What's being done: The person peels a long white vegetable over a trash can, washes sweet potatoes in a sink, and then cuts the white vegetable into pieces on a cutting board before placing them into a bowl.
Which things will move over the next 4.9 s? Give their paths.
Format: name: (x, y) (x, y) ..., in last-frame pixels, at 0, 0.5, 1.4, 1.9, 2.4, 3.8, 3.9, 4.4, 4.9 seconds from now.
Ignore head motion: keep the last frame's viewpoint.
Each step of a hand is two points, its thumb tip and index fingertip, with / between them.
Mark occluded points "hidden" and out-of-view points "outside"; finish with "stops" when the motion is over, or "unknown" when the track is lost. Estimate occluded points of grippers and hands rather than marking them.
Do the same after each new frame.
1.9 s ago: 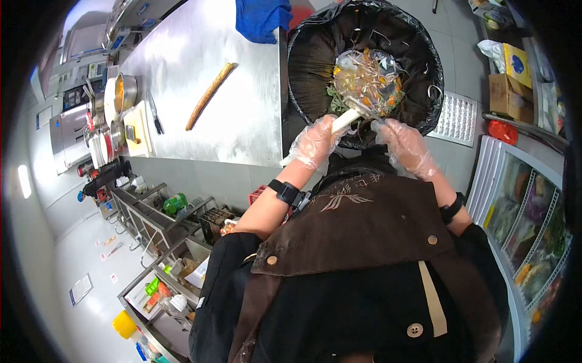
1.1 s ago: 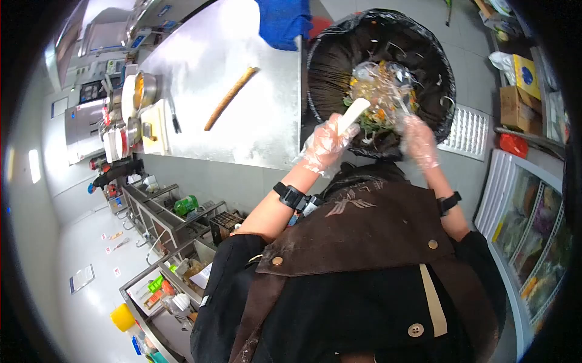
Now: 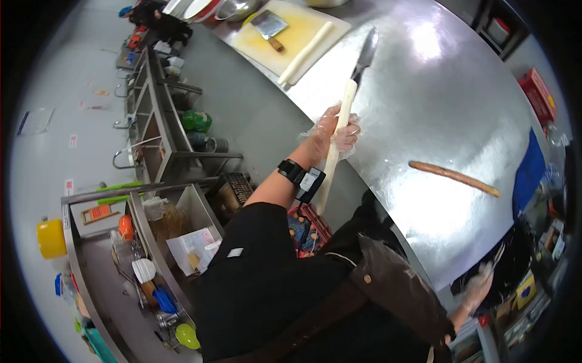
peeled white yam: (336, 145) (437, 216) (407, 128) (291, 50) (299, 43) stops
long yam, initially brown-skinned: (456, 176) (456, 176) (456, 176) (456, 176) (456, 176) (471, 306) (471, 304) (475, 311) (477, 313)
metal vegetable peeler: (497, 259) (458, 209) (476, 284) (478, 255) (477, 277) (495, 291) (489, 304) (493, 280) (491, 292)
left hand: (341, 103)/(350, 119) (450, 205)/(448, 217) (414, 78)/(420, 92) (301, 41)/(299, 40) (401, 84)/(401, 72) (473, 316)/(470, 313) (474, 310)/(471, 312) (473, 324)/(468, 323) (475, 325)/(473, 324)
right hand: (485, 272)/(487, 264) (460, 230)/(464, 222) (462, 284)/(467, 278) (469, 264)/(473, 268) (463, 287)/(470, 287) (492, 296)/(490, 297) (489, 311)/(486, 307) (490, 283)/(489, 283) (489, 300)/(488, 296)

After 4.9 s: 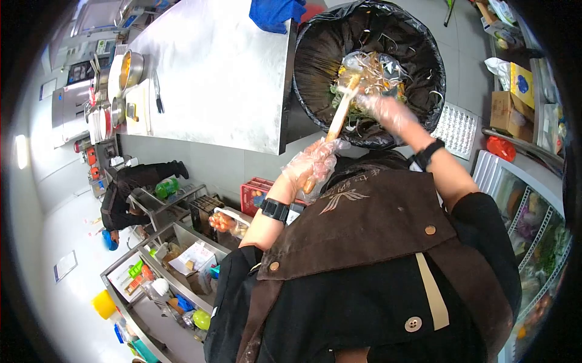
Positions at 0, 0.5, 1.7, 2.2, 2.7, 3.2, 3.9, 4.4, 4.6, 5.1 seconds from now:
long yam, initially brown-skinned: (333, 132) (333, 129) (340, 127) (340, 126) (344, 125) (345, 131) (343, 131) (341, 130) (343, 137) (339, 131)
metal vegetable peeler: (357, 97) (349, 128) (349, 115) (364, 107) (402, 89) (380, 91) (376, 88) (347, 128) (380, 90) (354, 122)
left hand: (329, 146)/(340, 147) (339, 149)/(337, 146) (338, 145)/(341, 143) (338, 138)/(343, 138) (333, 142)/(339, 145) (333, 143)/(345, 147) (330, 142)/(344, 143) (331, 138)/(343, 142) (330, 144)/(343, 152) (321, 149)/(333, 156)
right hand: (369, 107)/(368, 105) (369, 130)/(368, 128) (369, 120)/(370, 120) (376, 120)/(373, 119) (401, 101)/(401, 98) (385, 99)/(384, 99) (386, 98)/(384, 97) (367, 132)/(368, 132) (387, 101)/(387, 100) (376, 126)/(369, 123)

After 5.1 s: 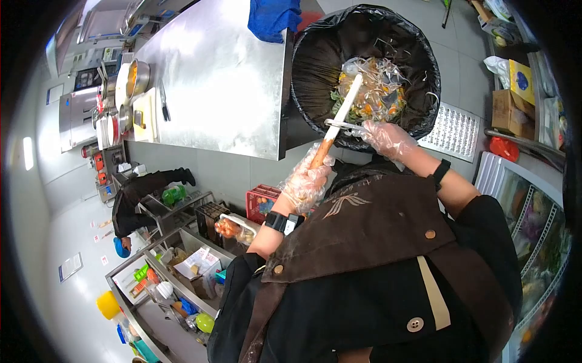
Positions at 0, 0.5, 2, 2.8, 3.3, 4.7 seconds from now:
long yam, initially brown-skinned: (332, 134) (334, 136) (335, 130) (338, 134) (332, 129) (321, 116)
metal vegetable peeler: (347, 126) (368, 105) (354, 123) (404, 73) (381, 77) (376, 55)
left hand: (315, 152)/(326, 159) (320, 154)/(329, 161) (329, 148)/(332, 158) (334, 152)/(328, 159) (322, 158)/(313, 156) (281, 136)/(283, 127)
right hand: (369, 129)/(362, 126) (382, 116)/(378, 109) (374, 125)/(376, 122) (407, 89)/(408, 88) (392, 93)/(394, 89) (385, 70)/(384, 76)

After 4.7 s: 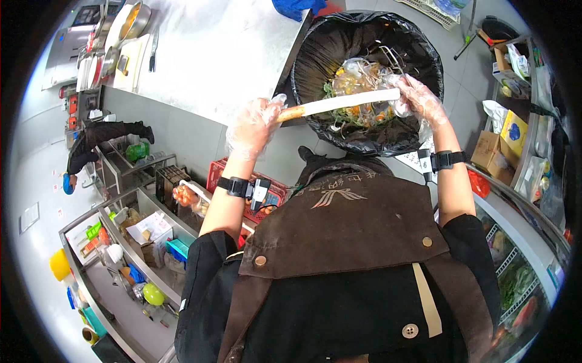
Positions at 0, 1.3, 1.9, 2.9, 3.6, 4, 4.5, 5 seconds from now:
long yam, initially brown-skinned: (323, 105) (332, 98) (328, 136) (333, 136) (323, 137) (331, 135) stops
metal vegetable peeler: (396, 65) (386, 98) (396, 104) (396, 104) (372, 107) (398, 104) (377, 104) (353, 118)
left hand: (276, 115)/(280, 105) (341, 96)/(343, 96) (337, 138)/(334, 136) (341, 143)/(333, 142) (339, 135)/(326, 132) (342, 132)/(329, 131) (336, 131)/(326, 128) (341, 133)/(329, 133)
right hand: (399, 82)/(395, 86) (382, 112)/(380, 104) (394, 114)/(392, 109) (399, 115)/(395, 114) (380, 123)/(378, 121) (398, 115)/(397, 114) (385, 119)/(383, 116) (368, 124)/(371, 128)

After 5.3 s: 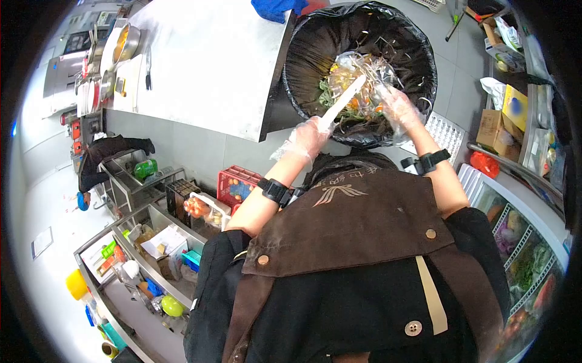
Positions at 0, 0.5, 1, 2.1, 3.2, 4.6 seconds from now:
metal vegetable peeler: (376, 82) (384, 69) (377, 93) (348, 113) (342, 109) (388, 82)
left hand: (331, 128)/(319, 126) (335, 133)/(331, 131) (337, 134)/(328, 135) (337, 131)/(332, 135) (319, 123)/(313, 124) (332, 121)/(323, 119)
right hand: (385, 92)/(381, 90) (379, 82)/(374, 86) (385, 108)/(384, 107) (364, 123)/(365, 120) (361, 119)/(361, 119) (393, 99)/(389, 95)

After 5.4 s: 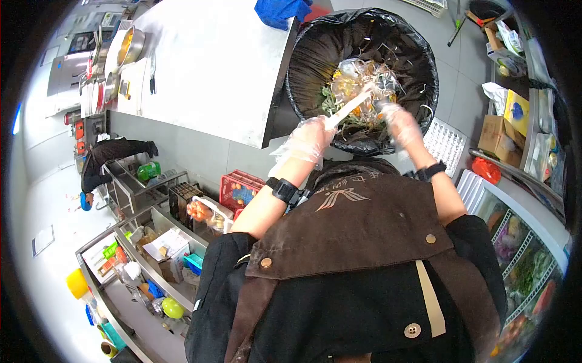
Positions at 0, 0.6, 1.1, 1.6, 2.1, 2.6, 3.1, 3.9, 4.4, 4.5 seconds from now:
long yam, initially brown-skinned: (321, 128) (317, 125) (318, 123) (318, 123) (317, 124) (328, 130) (335, 127) (332, 139) stops
metal vegetable peeler: (379, 101) (399, 89) (400, 96) (398, 92) (398, 87) (354, 107) (363, 107) (399, 84) (406, 86) (408, 85)
left hand: (334, 129)/(324, 125) (327, 123)/(318, 123) (320, 120)/(317, 123) (318, 125)/(315, 125) (319, 122)/(317, 122) (342, 135)/(334, 132) (345, 133)/(338, 128) (347, 138)/(348, 141) (342, 146)/(338, 149) (339, 148)/(335, 151)
right hand: (387, 113)/(384, 112) (398, 107)/(397, 106) (397, 112)/(399, 110) (398, 107)/(401, 109) (401, 103)/(404, 103) (369, 124)/(367, 121) (377, 126)/(373, 119) (398, 107)/(394, 103) (408, 97)/(410, 97) (410, 97)/(409, 98)

